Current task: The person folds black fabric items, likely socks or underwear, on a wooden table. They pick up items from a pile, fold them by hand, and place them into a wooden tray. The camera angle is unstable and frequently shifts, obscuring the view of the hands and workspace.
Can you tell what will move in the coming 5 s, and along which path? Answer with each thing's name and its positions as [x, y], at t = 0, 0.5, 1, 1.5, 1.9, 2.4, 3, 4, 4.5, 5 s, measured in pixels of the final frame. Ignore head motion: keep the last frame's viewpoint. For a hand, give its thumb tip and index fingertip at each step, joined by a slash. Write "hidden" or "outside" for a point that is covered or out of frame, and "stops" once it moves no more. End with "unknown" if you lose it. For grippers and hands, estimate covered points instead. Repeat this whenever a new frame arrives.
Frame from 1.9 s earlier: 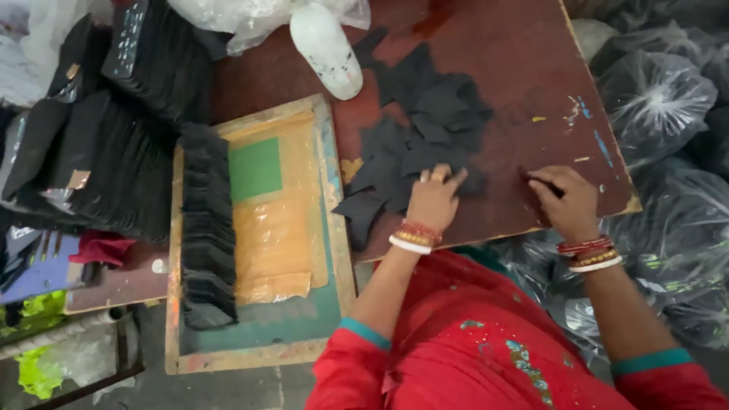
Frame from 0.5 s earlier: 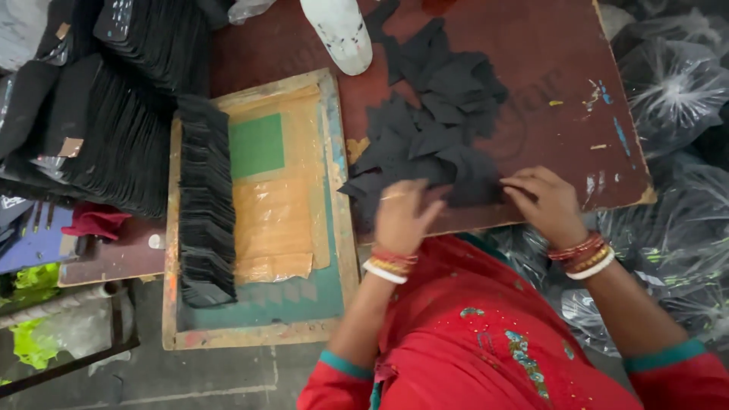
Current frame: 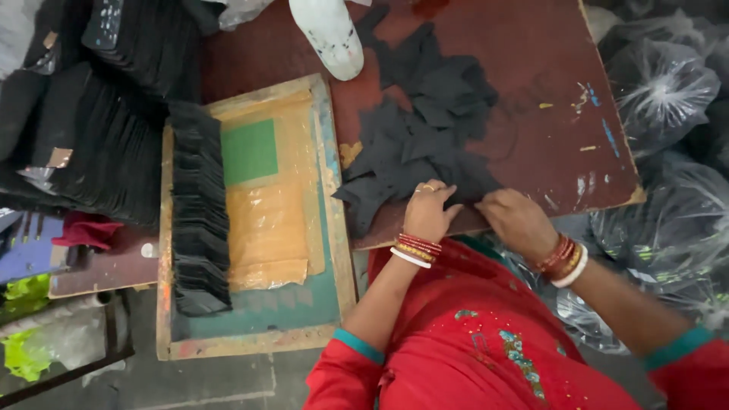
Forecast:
small dark red marker: [510, 195] [514, 195] [534, 199] [553, 203] [513, 192] [526, 186] [541, 179] [525, 186] [517, 190] hidden
black fabric piece: [469, 182] [367, 198] hidden hidden hidden hidden hidden hidden hidden hidden
black fabric piece: hidden [467, 178] [461, 181] [375, 199] hidden hidden hidden hidden hidden hidden
black fabric piece: hidden hidden hidden [465, 174] [478, 178] [478, 182] [371, 205] hidden hidden hidden
black fabric piece: hidden hidden hidden hidden hidden hidden [435, 150] [451, 176] hidden hidden
black fabric piece: hidden hidden hidden hidden hidden hidden hidden hidden [417, 176] [455, 187]
left hand: [459, 207]/[454, 186] [394, 199]/[366, 182] [462, 200]/[453, 182] [384, 208]/[365, 192] [473, 203]/[466, 181] [469, 204]/[464, 183] [459, 170]/[429, 173] [439, 205]/[430, 184] [426, 203]/[409, 182] [450, 209]/[445, 192]
right hand: [488, 216]/[478, 206] [508, 198]/[505, 188] [480, 194]/[476, 188] [545, 203]/[545, 193] [504, 194]/[500, 183] [503, 209]/[497, 200] [535, 179]/[535, 170] [528, 204]/[523, 193] [511, 192]/[507, 181] [470, 210]/[462, 203]

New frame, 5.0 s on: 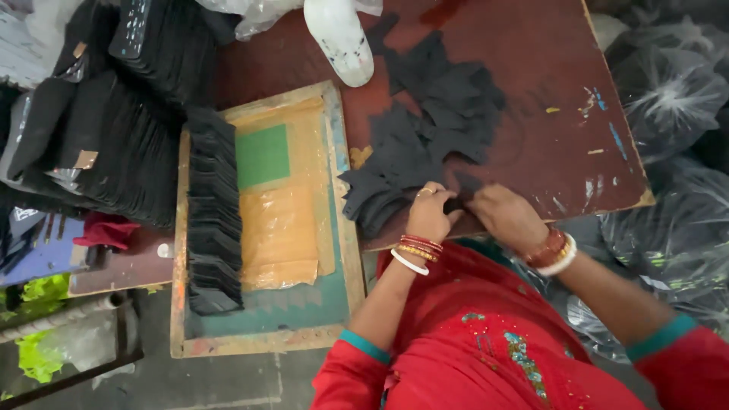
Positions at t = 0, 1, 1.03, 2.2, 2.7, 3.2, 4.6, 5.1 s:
black fabric piece: hidden hidden hidden [460, 189] [408, 190] [395, 193] hidden hidden
left hand: [459, 212]/[454, 195] [465, 210]/[462, 189] [465, 210]/[461, 189] [450, 198]/[451, 181] [409, 212]/[403, 205] [407, 151]/[384, 130] [451, 219]/[443, 200] [435, 220]/[424, 200]
right hand: [479, 212]/[471, 205] [499, 208]/[494, 199] [494, 209]/[489, 200] [474, 188]/[469, 181] [534, 193]/[533, 182] [530, 189]/[528, 179] [474, 210]/[466, 203] [499, 218]/[492, 211]

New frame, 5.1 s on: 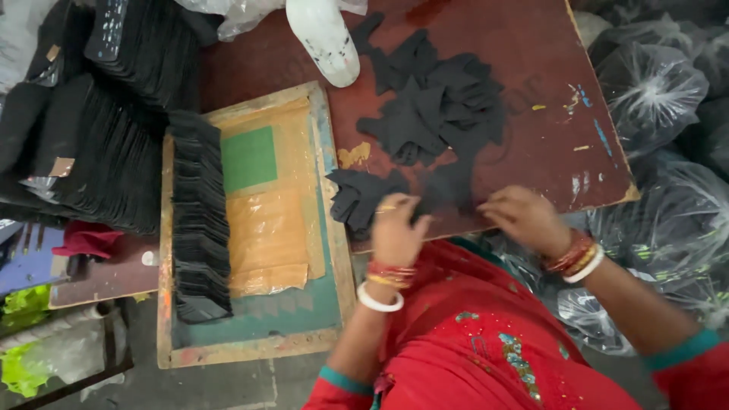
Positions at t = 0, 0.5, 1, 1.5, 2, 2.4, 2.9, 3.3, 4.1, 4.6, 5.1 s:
small dark red marker: hidden [505, 187] [526, 184] [548, 182] [549, 177] [543, 176] [524, 187] [509, 195] [519, 198] [525, 200] hidden
black fabric piece: [439, 191] [385, 197] hidden hidden hidden hidden hidden hidden hidden hidden hidden
black fabric piece: [458, 179] [466, 182] [462, 183] [391, 192] [379, 194] [379, 194] hidden hidden hidden hidden hidden
black fabric piece: hidden hidden hidden hidden [444, 142] [479, 186] [455, 191] [445, 186] [380, 191] hidden hidden
black fabric piece: hidden hidden hidden hidden hidden hidden hidden hidden [462, 183] [407, 197] [382, 193]
left hand: [426, 218]/[415, 199] [464, 206]/[447, 189] [455, 208]/[446, 194] [387, 183]/[369, 171] [422, 117]/[410, 100] [463, 209]/[459, 175] [452, 202]/[442, 184] [434, 211]/[424, 192] [450, 203]/[441, 188] [421, 218]/[407, 187] [463, 201]/[462, 182]
right hand: [490, 216]/[483, 209] [500, 191]/[493, 181] [481, 204]/[475, 198] [538, 181]/[538, 172] [540, 177]/[541, 168] [533, 179]/[533, 170] [466, 187]/[459, 180] [504, 198]/[498, 189] [485, 211]/[479, 205] [519, 202]/[514, 192] [491, 219]/[482, 212]

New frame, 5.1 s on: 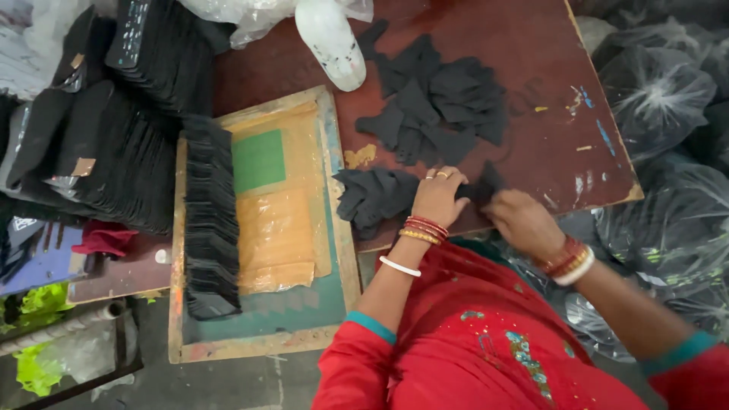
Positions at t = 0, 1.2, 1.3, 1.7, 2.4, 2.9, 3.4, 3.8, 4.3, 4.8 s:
black fabric piece: [483, 187] [412, 225] [419, 202] hidden hidden hidden hidden hidden hidden hidden
black fabric piece: [452, 145] [452, 145] [452, 145] [461, 147] [501, 175] [417, 196] hidden hidden hidden hidden
black fabric piece: hidden hidden hidden hidden hidden hidden [417, 108] [415, 108] [487, 172] [491, 179]
left hand: [466, 202]/[465, 183] [404, 258]/[391, 239] [417, 231]/[402, 217] [440, 145]/[454, 125] [493, 194]/[488, 176] [399, 207]/[390, 201] [445, 111]/[414, 103] [433, 135]/[430, 129] [476, 205]/[475, 185] [476, 206]/[470, 188]
right hand: [493, 218]/[485, 212] [554, 182]/[555, 175] [548, 180]/[548, 172] [545, 175]/[544, 166] [515, 188]/[508, 183] [554, 182]/[552, 172] [559, 176]/[559, 167] [558, 173]/[557, 165] [500, 195]/[495, 189] [527, 206]/[520, 198]

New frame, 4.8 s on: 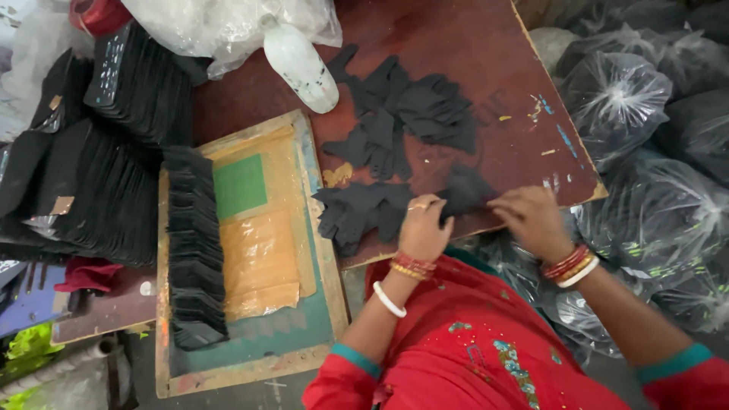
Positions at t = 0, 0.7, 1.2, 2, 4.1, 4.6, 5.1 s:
small dark red marker: hidden hidden [528, 201] hidden hidden [534, 187] [527, 193]
black fabric piece: [464, 191] [389, 201] hidden hidden hidden hidden hidden
black fabric piece: hidden [462, 189] [394, 206] [378, 210] hidden hidden hidden
left hand: [450, 218]/[443, 201] [462, 204]/[455, 191] [395, 224]/[380, 210] [453, 200]/[448, 192] [416, 128]/[412, 119] [452, 202]/[454, 179] [457, 210]/[452, 168]
right hand: [497, 215]/[491, 208] [473, 187]/[468, 182] [519, 201]/[515, 192] [492, 214]/[485, 206] unknown

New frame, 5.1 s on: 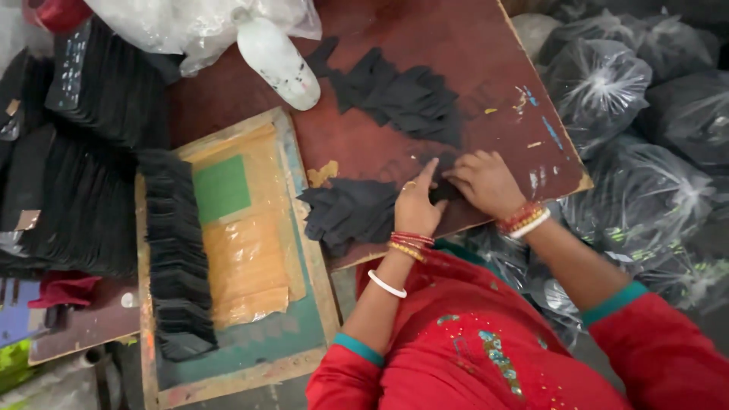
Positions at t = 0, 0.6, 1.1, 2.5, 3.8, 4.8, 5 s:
small dark red marker: [513, 185] [505, 193] hidden [507, 185] [495, 182] [502, 186] [484, 188]
black fabric piece: [444, 182] [376, 207] [369, 203] hidden hidden hidden hidden
black fabric piece: hidden hidden hidden [434, 185] [370, 208] hidden hidden
black fabric piece: hidden hidden hidden hidden [437, 187] [370, 203] [374, 198]
left hand: [445, 205]/[438, 163] [381, 226]/[354, 193] [451, 196]/[440, 182] [414, 202]/[400, 188] [370, 212]/[347, 199] [366, 201]/[349, 193] [387, 206]/[363, 189]
right hand: [458, 186]/[451, 179] [496, 196]/[491, 187] [458, 183]/[452, 178] [496, 191]/[492, 182] [487, 185]/[482, 177] [492, 188]/[487, 180] [476, 189]/[471, 181]

